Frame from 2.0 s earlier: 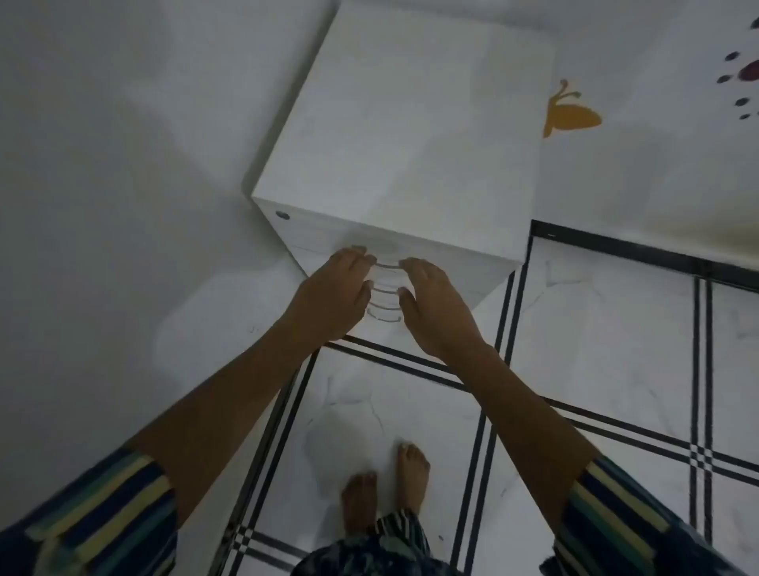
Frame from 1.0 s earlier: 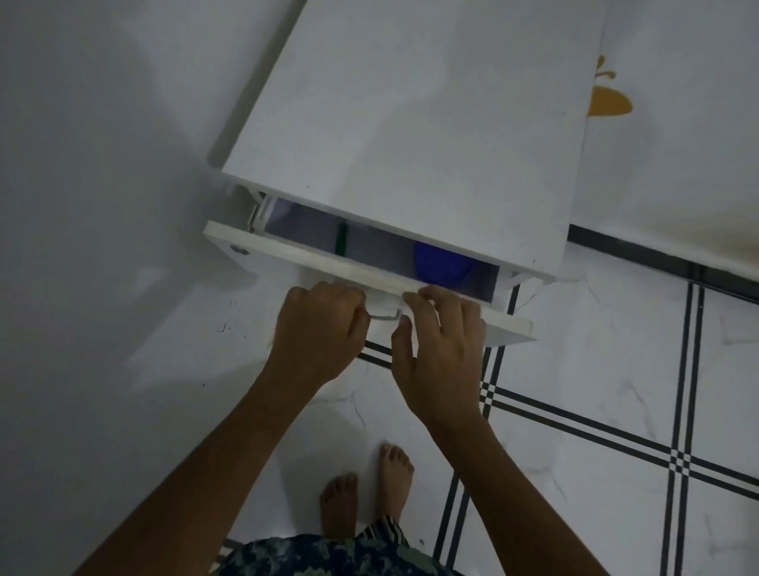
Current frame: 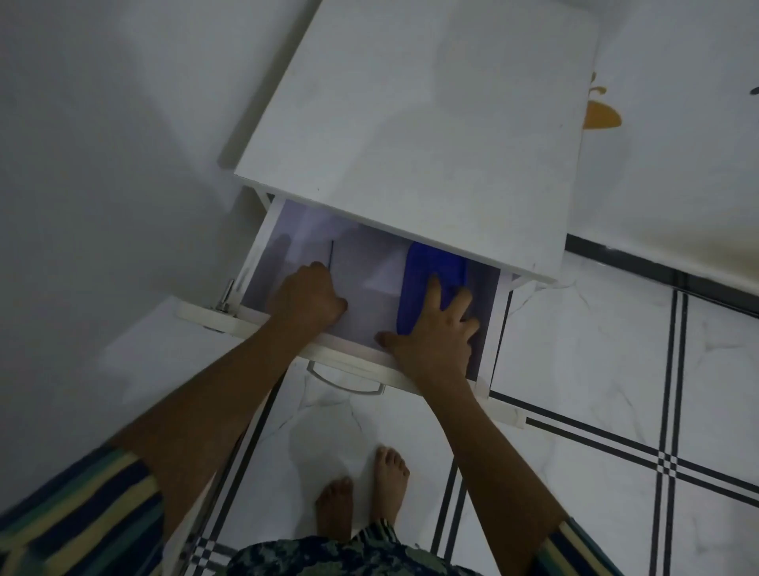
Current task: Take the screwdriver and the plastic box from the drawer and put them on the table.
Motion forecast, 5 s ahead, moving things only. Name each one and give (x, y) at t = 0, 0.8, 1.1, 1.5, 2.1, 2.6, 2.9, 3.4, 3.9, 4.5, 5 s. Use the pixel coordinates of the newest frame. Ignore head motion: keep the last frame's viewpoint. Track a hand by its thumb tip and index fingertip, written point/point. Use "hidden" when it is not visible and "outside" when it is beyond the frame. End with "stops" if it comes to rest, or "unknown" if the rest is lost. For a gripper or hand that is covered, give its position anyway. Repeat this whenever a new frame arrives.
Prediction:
white top drawer with metal handle: (362, 311) (362, 311) (358, 304) (375, 262) (399, 242) (395, 260) (395, 260) (395, 260) hidden hidden hidden
green-handled screwdriver: (328, 268) (276, 315) (276, 302) (324, 279) (362, 237) (407, 257) outside hidden hidden hidden outside
plastic box with blue lid: (429, 292) (417, 303) (483, 305) (515, 249) (506, 214) outside hidden hidden hidden hidden hidden
left hand: (342, 299)/(322, 288) (286, 311)/(310, 335) (286, 303)/(310, 320) (339, 276)/(355, 284) (372, 233)/(391, 249) (424, 252)/(427, 276) unknown
right hand: (379, 334)/(435, 276) (380, 326)/(400, 283) (419, 334)/(439, 270) (432, 296)/(499, 237) (426, 276)/(503, 213) (536, 365)/(676, 274) unknown

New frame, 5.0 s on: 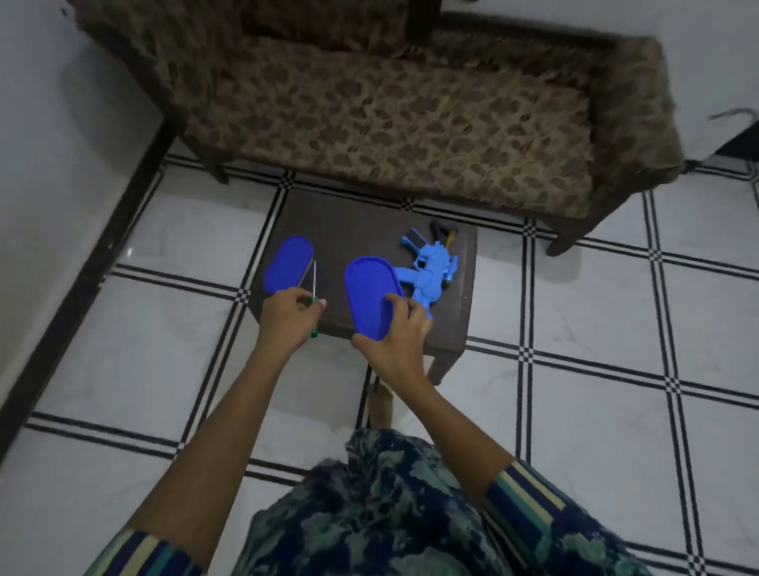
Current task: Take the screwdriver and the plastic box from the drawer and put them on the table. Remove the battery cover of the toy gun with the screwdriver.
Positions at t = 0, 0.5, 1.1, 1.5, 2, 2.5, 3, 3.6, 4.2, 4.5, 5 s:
green-handled screwdriver: (314, 299) (324, 279) (329, 287) (330, 271) (330, 274) stops
plastic box with blue lid: (374, 298) (366, 272) (367, 277) (366, 273) (365, 280) stops
left hand: (322, 298)/(312, 299) (331, 271)/(326, 275) (335, 281)/(328, 277) (337, 267)/(334, 266) (346, 216)/(346, 212) (396, 221)/(394, 216) (514, 255)/(502, 251) (553, 171)/(538, 182) (509, 100)/(498, 111) (485, 104)/(474, 118) (451, 139)/(445, 156)
right hand: (353, 335)/(386, 296) (347, 285)/(371, 263) (346, 288)/(370, 270) (356, 275)/(372, 268) (380, 248)/(390, 239) (439, 251)/(450, 241) (592, 278)/(591, 266) (604, 181)/(595, 174) (548, 70)/(538, 73) (504, 74)/(482, 76) (443, 104)/(422, 113)

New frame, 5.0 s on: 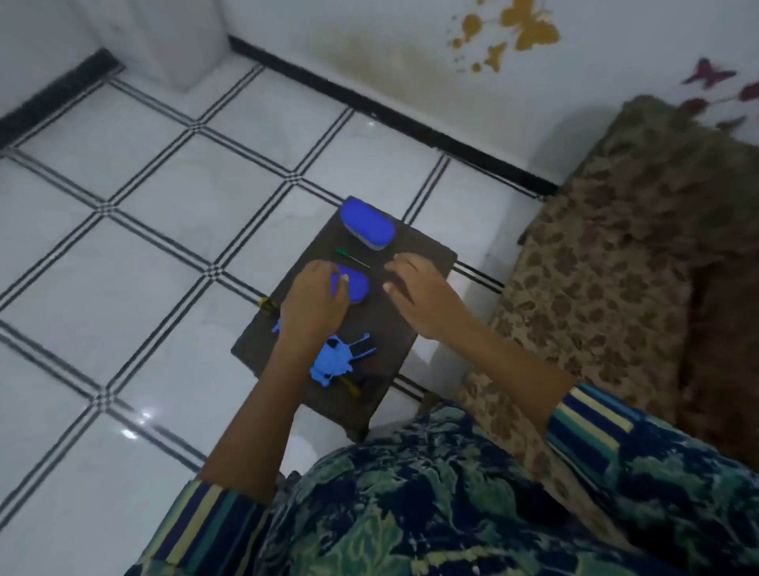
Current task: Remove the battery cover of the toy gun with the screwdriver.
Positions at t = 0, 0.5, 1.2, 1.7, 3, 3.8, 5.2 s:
green-handled screwdriver: (352, 258) (352, 258) (352, 258) (352, 258) (352, 258) (352, 258) (377, 318)
left hand: (341, 276)/(333, 275) (344, 285)/(338, 294) (341, 285)/(334, 294) (334, 286)/(329, 289) (385, 329)/(382, 327) (363, 332)/(360, 333) (372, 342)/(356, 336)
right hand: (391, 284)/(390, 264) (375, 269)/(364, 255) (352, 264)/(340, 255) (349, 280)/(340, 274) (394, 293)/(386, 288) (368, 283)/(359, 269) (377, 316)/(377, 311)

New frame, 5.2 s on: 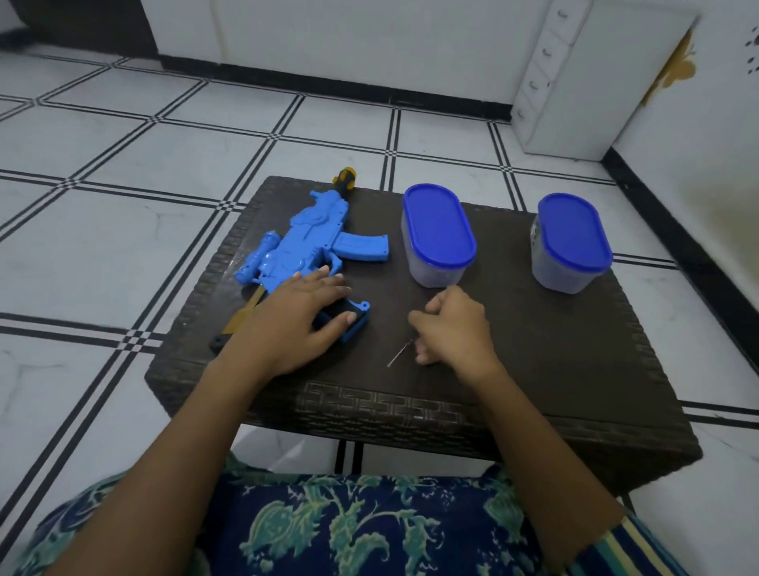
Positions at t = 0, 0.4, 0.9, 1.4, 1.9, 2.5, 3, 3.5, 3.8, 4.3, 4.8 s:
green-handled screwdriver: (415, 338) (411, 281) (384, 262) (373, 268) (371, 273) (373, 274) (372, 272) (367, 274) (365, 273) (374, 277) (366, 272)
left hand: (354, 313)/(354, 286) (352, 330)/(347, 290) (352, 333)/(346, 288) (355, 334)/(344, 288) (356, 330)/(345, 286) (356, 331)/(345, 286) (357, 330)/(346, 288) (357, 330)/(346, 288) (357, 324)/(347, 288) (350, 316)/(343, 284) (347, 316)/(343, 284)
right hand: (415, 315)/(425, 312) (410, 260)/(424, 246) (375, 249)/(387, 201) (359, 241)/(369, 202) (358, 236)/(364, 203) (380, 224)/(379, 199) (384, 229)/(376, 210) (362, 234)/(365, 214) (369, 232)/(364, 209) (368, 240)/(379, 220) (375, 236)/(374, 221)

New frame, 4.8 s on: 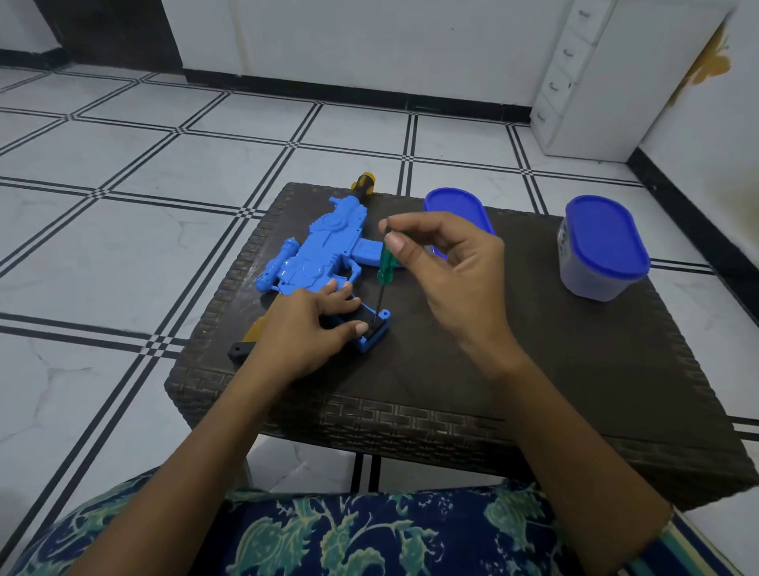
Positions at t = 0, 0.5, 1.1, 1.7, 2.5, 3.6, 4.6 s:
right hand: (394, 241)/(393, 225) (397, 240)/(386, 227) (372, 248)/(375, 219) (378, 247)/(382, 221) (396, 239)/(402, 217) (393, 241)/(396, 223) (379, 248)/(389, 223)

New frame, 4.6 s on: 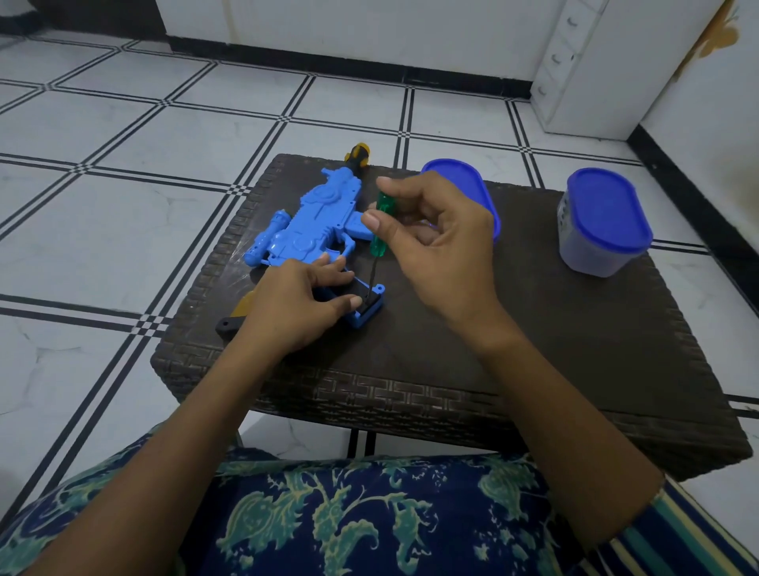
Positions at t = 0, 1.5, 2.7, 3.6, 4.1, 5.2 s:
right hand: (373, 217)/(383, 189) (384, 206)/(383, 178) (369, 209)/(372, 198) (361, 217)/(364, 195) (376, 212)/(374, 190) (365, 213)/(373, 193)

